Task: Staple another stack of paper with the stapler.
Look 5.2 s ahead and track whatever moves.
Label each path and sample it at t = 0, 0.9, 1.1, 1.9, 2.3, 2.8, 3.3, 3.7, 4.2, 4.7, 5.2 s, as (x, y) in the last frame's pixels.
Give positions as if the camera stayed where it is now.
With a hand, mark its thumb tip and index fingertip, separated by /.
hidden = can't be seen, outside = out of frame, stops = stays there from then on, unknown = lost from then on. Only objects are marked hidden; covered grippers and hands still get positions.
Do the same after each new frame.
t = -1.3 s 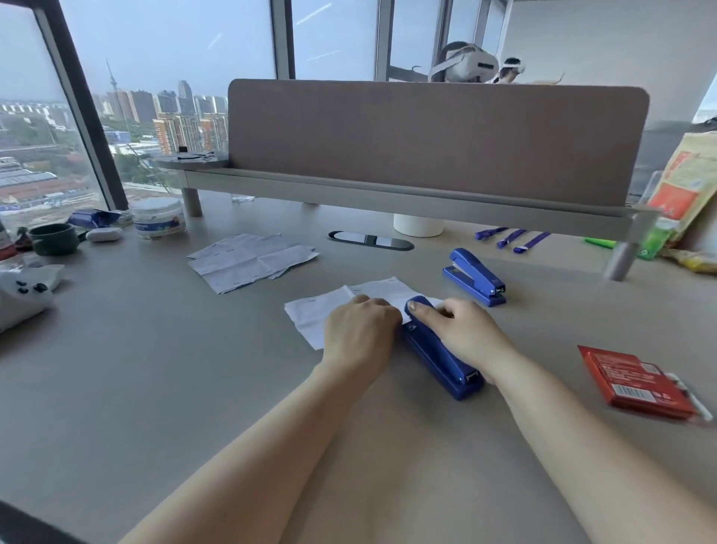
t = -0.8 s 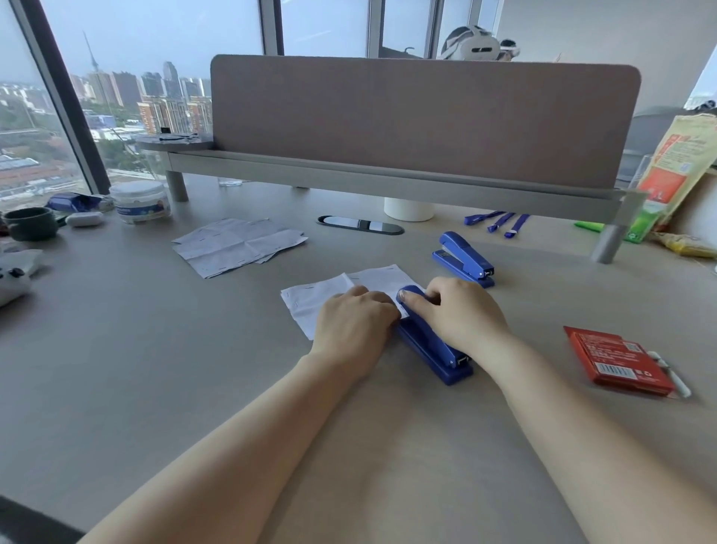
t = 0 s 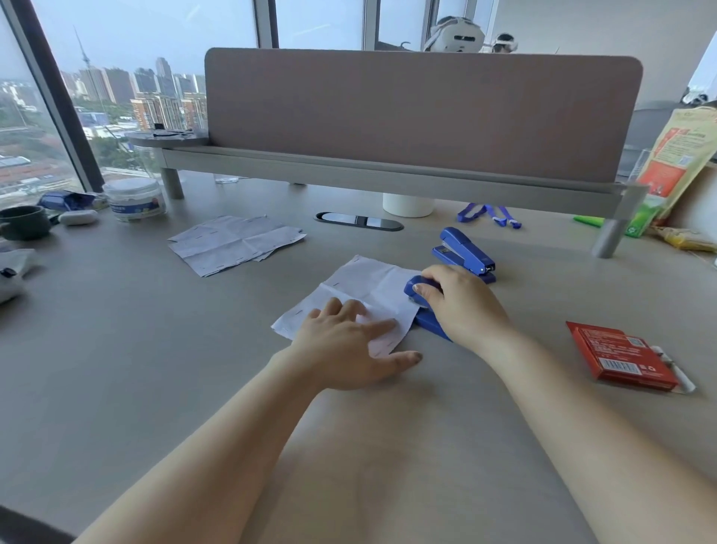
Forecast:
blue stapler: (430, 307) (425, 309) (425, 307) (428, 310) (433, 305) (447, 295) (454, 274) (449, 278) (492, 285) stops
stack of white paper: (353, 301) (343, 326) (342, 324) (345, 324) (340, 321) (328, 303) (337, 277) (390, 277) (389, 268) (391, 282) (386, 285)
left hand: (416, 353)/(403, 320) (427, 326)/(402, 263) (432, 329)/(421, 279) (442, 334)/(422, 287) (439, 352)/(409, 271) (374, 321)/(377, 318) (351, 283)/(362, 283) (366, 270)/(375, 274) (374, 258)/(361, 232) (393, 265)/(351, 225) (373, 254)/(355, 273)
right hand: (420, 279)/(421, 279) (417, 289)/(413, 283) (415, 287)/(409, 278) (412, 294)/(407, 289) (422, 304)/(422, 275) (460, 302)/(459, 275) (467, 284)/(472, 257) (430, 275)/(436, 246) (426, 266)/(430, 277) (412, 252)/(408, 259) (406, 253)/(394, 262)

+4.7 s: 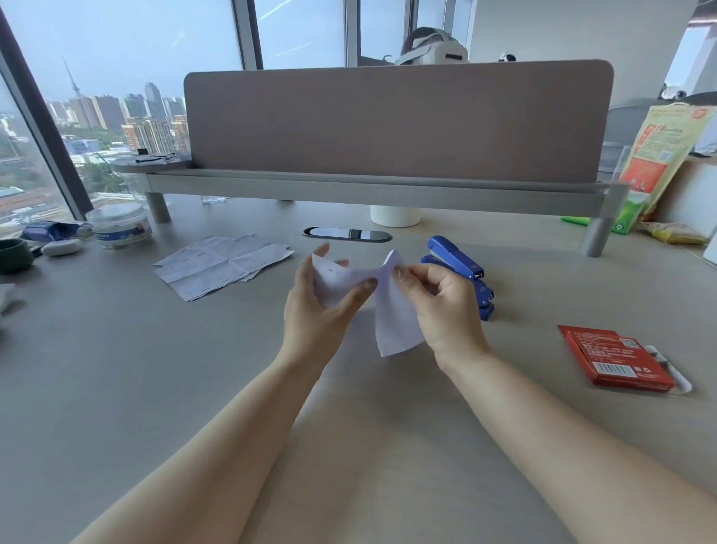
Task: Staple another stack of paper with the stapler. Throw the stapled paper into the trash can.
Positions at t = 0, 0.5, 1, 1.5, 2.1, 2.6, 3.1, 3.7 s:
stack of white paper: (375, 297) (370, 300) (375, 284) (379, 265) (376, 306) (369, 277) (378, 278) (92, 336)
left hand: (376, 280)/(332, 241) (354, 269)/(339, 290) (356, 269)/(317, 247) (344, 277)/(340, 287) (311, 289)/(336, 288) (338, 283)/(330, 253) (360, 274)/(361, 294) (36, 368)/(54, 373)
right hand: (395, 265)/(391, 273) (388, 268)/(376, 277) (411, 255)/(405, 255) (424, 261)/(423, 239) (436, 273)/(419, 280) (412, 278)/(403, 276) (376, 296)/(377, 285) (115, 335)/(111, 349)

